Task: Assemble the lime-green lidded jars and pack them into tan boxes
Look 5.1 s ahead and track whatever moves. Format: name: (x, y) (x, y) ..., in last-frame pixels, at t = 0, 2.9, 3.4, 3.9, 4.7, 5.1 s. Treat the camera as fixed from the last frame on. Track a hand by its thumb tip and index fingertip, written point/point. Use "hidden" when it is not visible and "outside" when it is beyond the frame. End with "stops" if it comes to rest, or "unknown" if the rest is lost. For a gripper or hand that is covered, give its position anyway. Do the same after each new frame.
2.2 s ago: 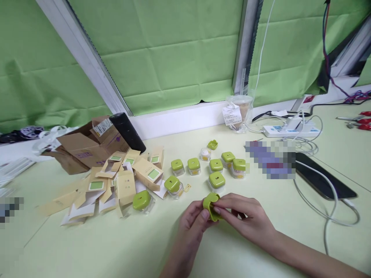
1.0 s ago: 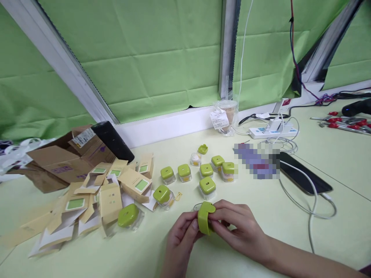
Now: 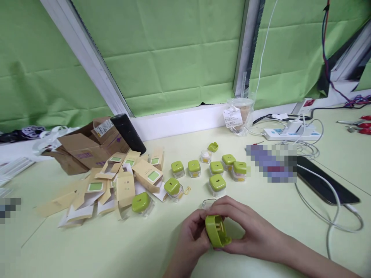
lime-green jar lid: (217, 231) hidden (193, 204) (206, 214) (204, 218) (204, 217)
white rounded insert: hidden (213, 204) (222, 193) (215, 205) (211, 213) (211, 214)
yellow loop handle: (219, 225) hidden hidden hidden hidden (195, 219)
right hand: (221, 248)/(208, 214) (219, 210)/(217, 202) (225, 189)/(220, 186) (218, 214)/(222, 207) (213, 220)/(216, 210) (213, 220)/(215, 210)

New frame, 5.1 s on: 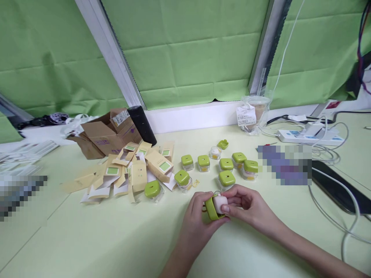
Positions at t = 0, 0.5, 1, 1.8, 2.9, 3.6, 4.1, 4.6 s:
lime-green jar lid: (213, 208) (212, 203) (215, 195) (212, 210) (217, 213) (226, 203) (213, 219) (215, 125)
white rounded insert: (220, 205) (222, 203) (221, 203) (214, 222) (217, 225) (232, 194) (219, 209) (219, 119)
yellow loop handle: (204, 208) (203, 200) hidden hidden hidden (217, 216) hidden hidden
left hand: (225, 220)/(214, 198) (219, 214)/(209, 188) (218, 221)/(209, 183) (227, 233)/(221, 205) (239, 240)/(223, 204) (238, 231)/(220, 197) (223, 224)/(211, 201) (227, 126)/(207, 117)
right hand: (222, 210)/(224, 202) (223, 208)/(229, 201) (225, 213)/(226, 197) (224, 235)/(222, 219) (228, 229)/(212, 215) (229, 205)/(223, 198) (216, 214)/(211, 206) (223, 126)/(214, 103)

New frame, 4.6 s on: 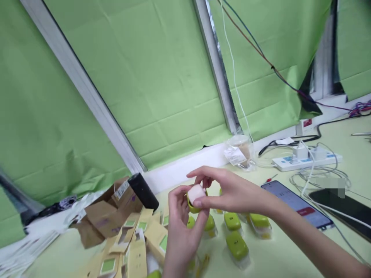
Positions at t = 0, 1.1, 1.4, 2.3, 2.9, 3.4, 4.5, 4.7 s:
lime-green jar lid: (195, 202) (185, 189) (185, 191) (183, 191) (189, 194) (188, 197) (182, 196) (180, 196)
white rounded insert: (197, 195) (184, 193) (186, 198) (192, 193) (196, 181) (190, 196) (189, 200) (188, 200)
left hand: (204, 201)/(189, 190) (192, 193)/(187, 187) (196, 195)/(184, 193) (182, 189)/(181, 189) (182, 186)/(193, 181) (185, 192)/(193, 182) (178, 201)/(182, 190) (178, 202)/(182, 191)
right hand: (199, 205)/(189, 182) (200, 194)/(192, 193) (199, 195)/(192, 195) (197, 195)/(190, 192) (200, 190)/(193, 177) (201, 200)/(183, 195) (192, 207)/(182, 203) (192, 205)/(183, 202)

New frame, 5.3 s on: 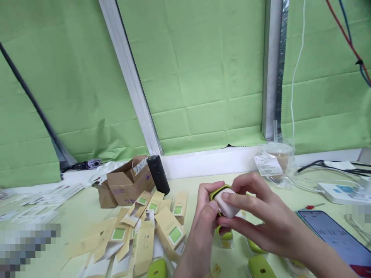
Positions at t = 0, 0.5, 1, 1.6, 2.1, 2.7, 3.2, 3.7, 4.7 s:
lime-green jar lid: (220, 194) (221, 211) (220, 210) (218, 207) (221, 211) (223, 211) (221, 209) (221, 204) (224, 217)
white rounded insert: (227, 203) (233, 216) (230, 214) (229, 214) (232, 219) (235, 215) (233, 214) (232, 211) (229, 220)
left hand: (219, 198)/(222, 192) (236, 235)/(228, 199) (251, 247)/(227, 196) (230, 226)/(227, 198) (243, 236)/(230, 208) (244, 226)/(232, 203) (242, 228)/(231, 201) (245, 246)/(227, 186) (246, 244)/(224, 201)
right hand: (230, 214)/(224, 208) (244, 223)/(232, 227) (232, 220)/(227, 214) (235, 220)/(221, 202) (238, 225)/(226, 218) (235, 227)/(225, 216) (236, 227)/(227, 217) (247, 218)/(226, 207) (248, 231)/(221, 214)

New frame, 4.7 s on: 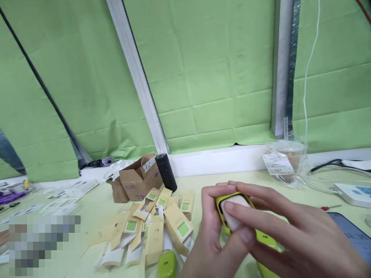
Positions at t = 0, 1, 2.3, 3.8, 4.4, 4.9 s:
lime-green jar lid: (231, 210) (244, 214) (245, 188) (248, 182) (238, 196) (241, 191)
white rounded insert: (236, 213) (252, 229) (244, 200) (247, 191) (240, 206) hidden
clear plastic jar base: hidden outside (242, 212) (243, 196) (240, 210) (243, 202)
yellow loop handle: hidden (232, 198) (243, 175) (253, 171) (236, 183) hidden
tan box with green label: (179, 225) (179, 225) (179, 225) (178, 221) (198, 188) (199, 176)
left hand: (253, 234)/(231, 196) (263, 244)/(219, 188) (246, 222)/(233, 197) (190, 228)/(179, 206) (196, 188)/(184, 172) (200, 183)/(196, 178)
right hand: (255, 225)/(229, 207) (241, 215)/(231, 196) (241, 197)/(237, 180) (251, 185)/(247, 177) (239, 186)/(228, 189) (237, 198)/(235, 185)

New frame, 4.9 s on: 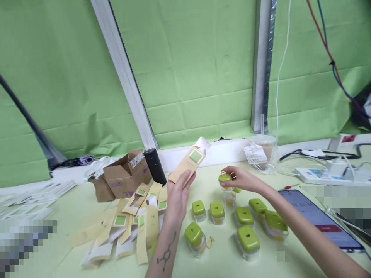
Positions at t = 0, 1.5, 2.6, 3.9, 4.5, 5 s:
lime-green jar lid: (225, 178) hidden (228, 192) hidden (240, 193) (236, 198)
clear plastic jar base: (227, 187) hidden (228, 202) hidden (236, 206) (235, 207)
yellow loop handle: hidden hidden hidden hidden (245, 184) (237, 189)
tan box with green label: (189, 164) (206, 172) (201, 170) (222, 200) (230, 216) (234, 213)
left hand: (190, 171)/(186, 168) (222, 198)/(207, 166) (206, 174)/(192, 158) (228, 221)/(211, 196) (228, 230)/(218, 199) (234, 227)/(218, 196)
right hand: (222, 184)/(221, 174) (222, 190)/(215, 163) (218, 185)/(214, 169) (217, 194)/(211, 178) (247, 207)/(234, 184) (241, 207)/(232, 193)

